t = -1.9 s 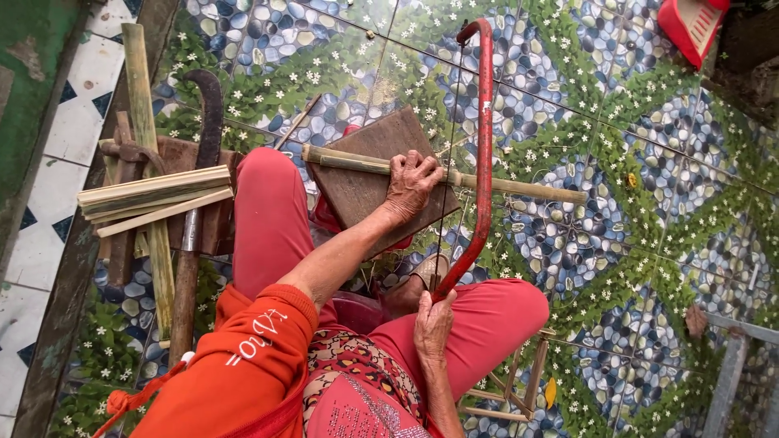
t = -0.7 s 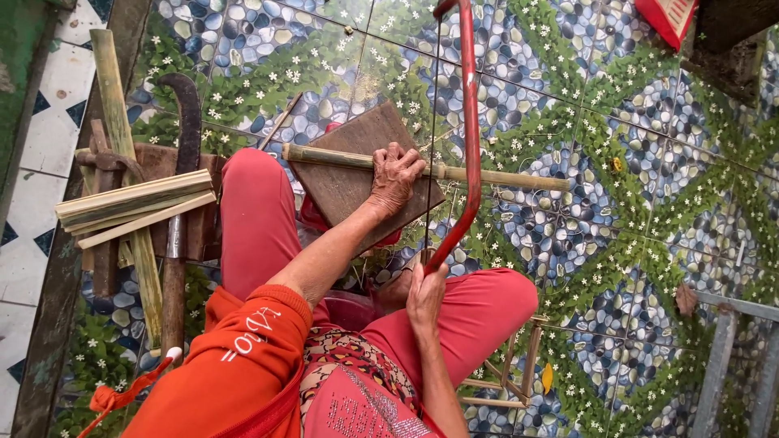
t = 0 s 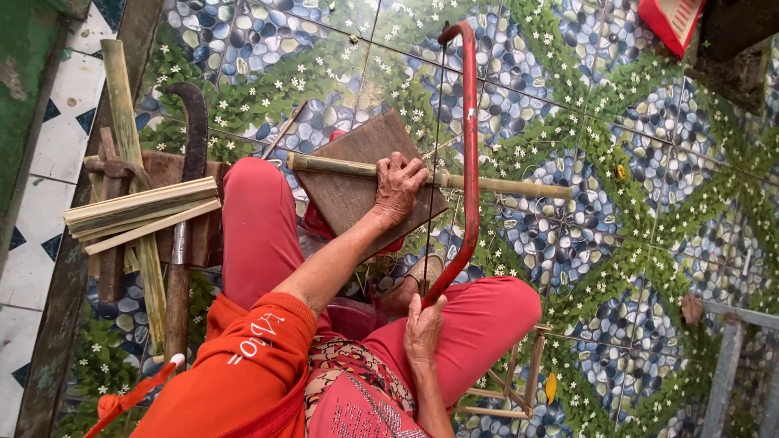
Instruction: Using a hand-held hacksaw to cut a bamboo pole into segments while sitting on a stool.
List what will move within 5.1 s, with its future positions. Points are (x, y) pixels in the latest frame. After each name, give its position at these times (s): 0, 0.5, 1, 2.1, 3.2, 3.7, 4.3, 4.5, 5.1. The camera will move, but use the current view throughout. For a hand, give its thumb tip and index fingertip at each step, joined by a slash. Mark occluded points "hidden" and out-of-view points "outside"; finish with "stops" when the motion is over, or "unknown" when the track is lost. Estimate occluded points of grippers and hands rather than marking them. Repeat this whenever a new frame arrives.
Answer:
red hacksaw: (471, 164) (474, 172) (476, 177) (483, 130) (478, 124) (478, 128) (476, 158) (474, 170) (477, 132)
right hand: (417, 292)/(423, 297) (420, 294)/(425, 295) (421, 296)/(424, 298) (419, 257)/(438, 253) (424, 257)/(432, 258) (423, 259)/(435, 257) (421, 287)/(431, 286) (418, 290)/(422, 293) (418, 261)/(433, 259)

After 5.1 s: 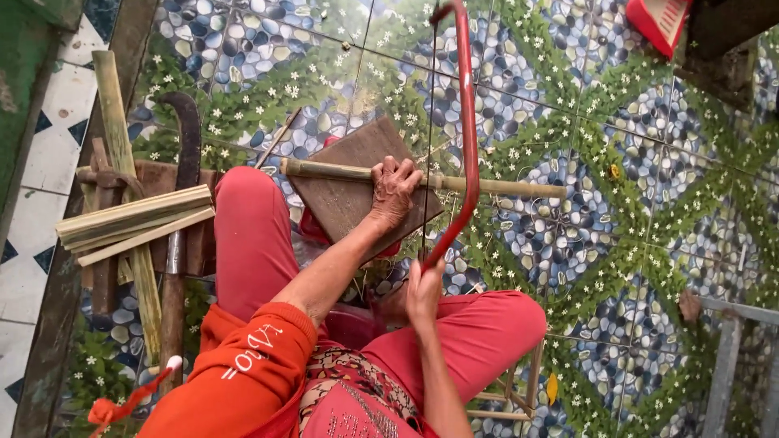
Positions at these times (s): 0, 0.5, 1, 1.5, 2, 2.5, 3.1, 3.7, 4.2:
red hacksaw: (470, 136) (472, 138) (471, 120) (477, 126) (474, 125) (476, 131) (475, 158) (480, 126) (471, 156)
right hand: (412, 266)/(427, 264) (409, 268)/(425, 264) (418, 252)/(425, 256) (419, 256)/(423, 264) (410, 257)/(426, 252) (414, 259)/(429, 253) (412, 287)/(419, 285) (406, 249)/(421, 249) (408, 284)/(420, 283)

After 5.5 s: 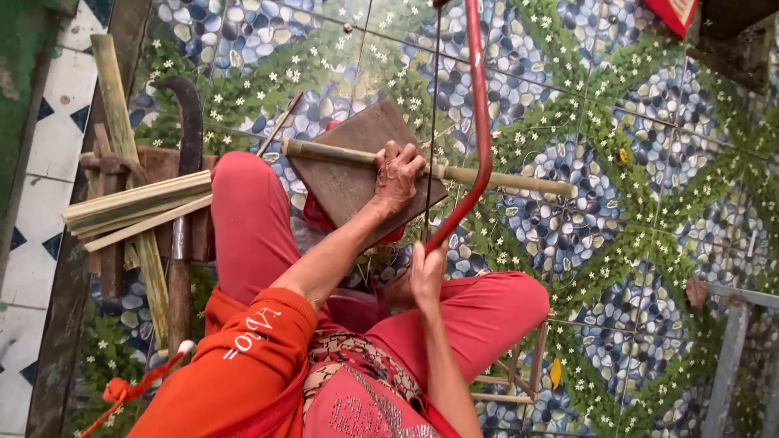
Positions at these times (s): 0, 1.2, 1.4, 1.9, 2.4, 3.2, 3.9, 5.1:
red hacksaw: (482, 119) (483, 154) (486, 155) (473, 149) (473, 134) (477, 123) (475, 104) (473, 106)
left hand: (423, 170)/(420, 170) (416, 171)/(421, 173) (422, 179)/(419, 173) (418, 172)/(415, 166) (418, 169)/(414, 164) (420, 170)/(416, 163) (417, 169)/(413, 164) (405, 168)/(416, 158)
right hand: (417, 247)/(431, 243) (417, 281)/(418, 288) (414, 279)/(413, 291) (412, 287)/(420, 289) (411, 260)/(424, 256) (409, 245)/(427, 241) (413, 237)/(428, 235) (414, 238)/(429, 237)

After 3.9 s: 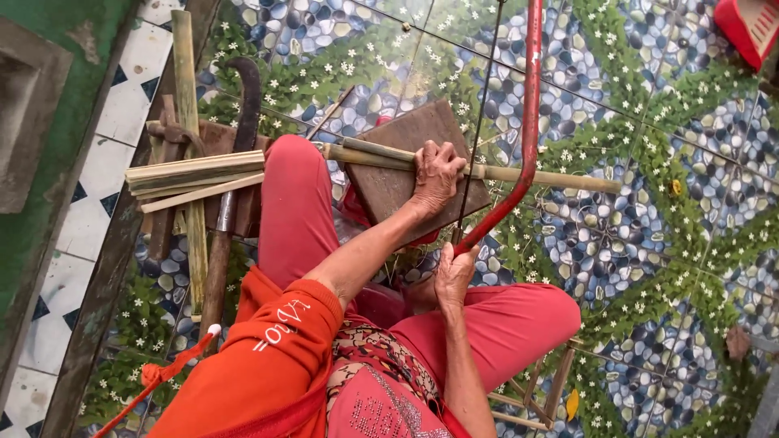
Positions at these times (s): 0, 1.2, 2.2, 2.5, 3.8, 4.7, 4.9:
right hand: (448, 244)/(463, 244) (449, 246)/(465, 247) (439, 246)/(447, 252) stops

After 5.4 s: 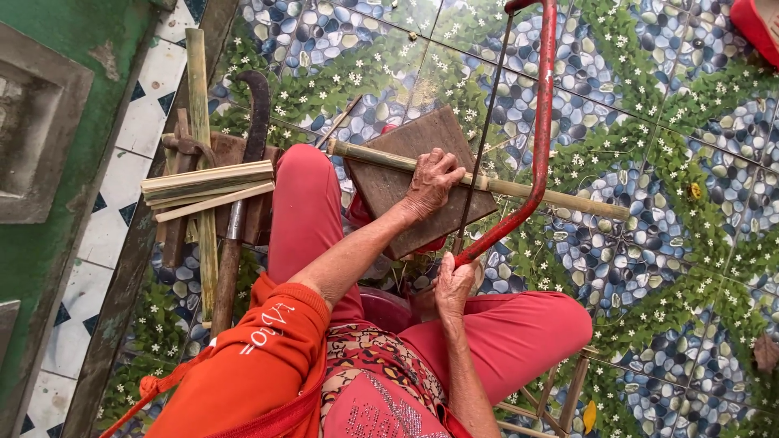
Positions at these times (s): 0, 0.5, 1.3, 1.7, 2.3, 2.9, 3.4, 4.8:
red hacksaw: (542, 131) (544, 128) (541, 134) (534, 130) (552, 134) (527, 164) (524, 145) (529, 145)
right hand: (447, 254)/(462, 256) (448, 253)/(463, 251) (450, 254)/(459, 257) (453, 250)/(479, 252) (455, 254)/(460, 254) (448, 294)/(457, 295) (451, 258)/(460, 258) (449, 246)/(464, 247)

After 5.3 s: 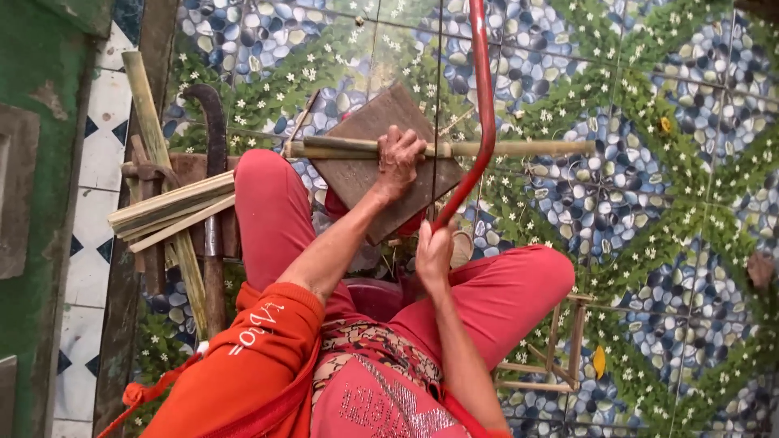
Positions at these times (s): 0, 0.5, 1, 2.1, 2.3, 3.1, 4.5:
right hand: (428, 228)/(443, 223) (428, 247)/(456, 236) (425, 260)/(448, 251) (431, 262)/(450, 257) stops

